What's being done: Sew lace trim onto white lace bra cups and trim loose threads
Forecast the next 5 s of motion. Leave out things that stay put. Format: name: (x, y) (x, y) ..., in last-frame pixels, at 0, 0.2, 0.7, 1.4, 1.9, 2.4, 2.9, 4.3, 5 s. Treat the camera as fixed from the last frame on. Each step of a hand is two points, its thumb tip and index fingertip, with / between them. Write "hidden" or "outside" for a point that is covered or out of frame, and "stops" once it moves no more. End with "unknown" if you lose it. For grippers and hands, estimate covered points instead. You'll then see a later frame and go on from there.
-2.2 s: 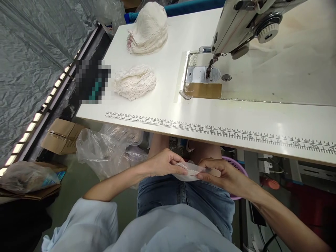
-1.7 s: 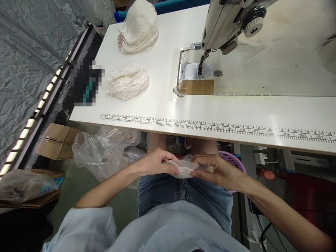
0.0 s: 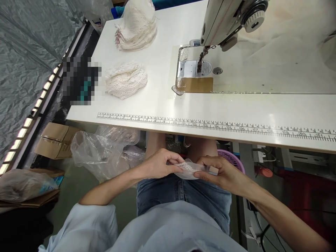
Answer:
white lace bra cup: (188, 169) (189, 169) (189, 170) (189, 169) (188, 171) (186, 170) (184, 172) (180, 166) (178, 169)
left hand: (185, 171)/(187, 168) (185, 171)/(187, 168) (187, 169)/(189, 168) (190, 169)/(190, 168) (189, 168)/(190, 170) (186, 167)/(187, 169) (188, 170)/(193, 148) (180, 176)/(175, 169) (177, 179)/(172, 168)
right hand: (194, 171)/(196, 176) (194, 172)/(196, 176) (193, 173)/(193, 175) (191, 170)/(194, 173) (191, 173)/(192, 174) (190, 172)/(192, 175) (193, 167)/(185, 171) (185, 169)/(187, 169) (185, 169)/(187, 168)

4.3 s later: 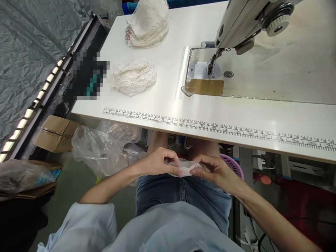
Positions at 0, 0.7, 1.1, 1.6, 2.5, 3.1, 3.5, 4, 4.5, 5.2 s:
white lace bra cup: (185, 167) (183, 170) (184, 167) (181, 169) (183, 174) (184, 174) (185, 173) (185, 172) (184, 174) (184, 176)
left hand: (185, 177)/(179, 170) (182, 180)/(176, 169) (182, 173)/(180, 171) (176, 170)/(174, 171) (186, 180)/(179, 178) (184, 178)/(179, 177) stops
right hand: (191, 171)/(192, 171) (191, 171)/(192, 170) (191, 169)/(190, 166) (187, 172)/(185, 170) (187, 178)/(185, 179) (188, 177)/(189, 179) (191, 180)/(191, 174) stops

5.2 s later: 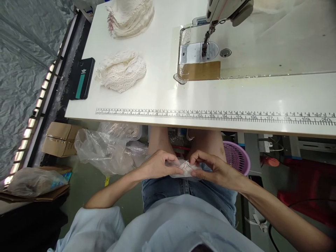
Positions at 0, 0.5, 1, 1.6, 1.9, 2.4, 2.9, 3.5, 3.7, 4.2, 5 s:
left hand: (185, 172)/(179, 171) (182, 173)/(179, 171) (179, 171)/(181, 170) (186, 174)/(184, 173) (190, 174)/(185, 171) (187, 173)/(183, 172) (187, 174)/(183, 171) (187, 172)/(185, 171) (185, 172)/(184, 171) (186, 173)/(187, 168) (187, 173)/(188, 164)

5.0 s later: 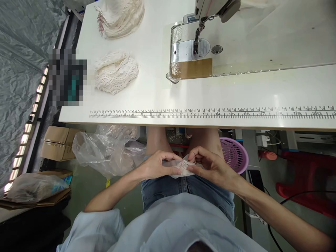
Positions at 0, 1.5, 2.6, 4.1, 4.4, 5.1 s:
white lace bra cup: (182, 167) (181, 164) (199, 167) (196, 164) (197, 162) (192, 161)
left hand: (183, 173)/(184, 163) (182, 168)/(184, 155) (181, 111)/(186, 77) (205, 168)/(196, 168) (204, 166)/(198, 168) (202, 163)/(193, 164)
right hand: (189, 166)/(191, 162) (190, 164)/(189, 163) (211, 160)/(206, 166) (249, 159)/(237, 156) (207, 164)/(206, 158) (203, 159)/(202, 159)

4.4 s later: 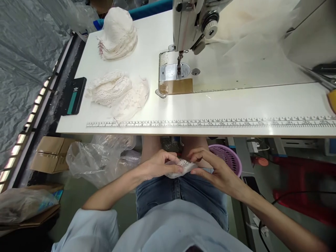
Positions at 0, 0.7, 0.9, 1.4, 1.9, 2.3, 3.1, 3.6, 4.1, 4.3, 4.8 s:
white lace bra cup: (183, 167) (180, 167) (178, 167) (183, 168) (180, 164) (180, 163) (171, 167) (172, 168) (175, 171) stops
left hand: (189, 171)/(184, 173) (187, 168)/(181, 170) (185, 168)/(182, 169) (180, 162)/(183, 164) (179, 162)/(181, 164) (176, 162)/(180, 164) (177, 165)/(173, 167) (177, 170)/(171, 171) (177, 176)/(171, 175) (177, 177)/(172, 175) (180, 177)/(176, 175)
right hand: (192, 169)/(191, 164) (188, 164)/(188, 164) (187, 167)/(186, 168) (193, 163)/(190, 167) (187, 166)/(184, 165) (204, 165)/(203, 168) (180, 169)/(180, 163) (183, 164)/(182, 169) (183, 166)/(185, 172) (181, 167)/(186, 172) (183, 168)/(187, 167)

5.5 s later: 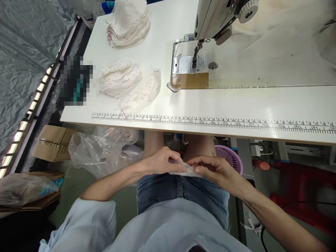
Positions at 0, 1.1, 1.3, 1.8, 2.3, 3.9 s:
white lace bra cup: (186, 170) (169, 132) (171, 101) (178, 92) (178, 91) (180, 85)
left hand: (188, 171)/(186, 172) (187, 109)/(174, 112) (188, 78)/(179, 72) (191, 76)/(186, 65) (190, 76)/(187, 66) (185, 60)/(195, 65)
right hand: (192, 168)/(187, 167) (190, 106)/(199, 118) (199, 76)/(204, 84) (211, 76)/(198, 77) (212, 79)/(197, 82) (208, 76)/(196, 72)

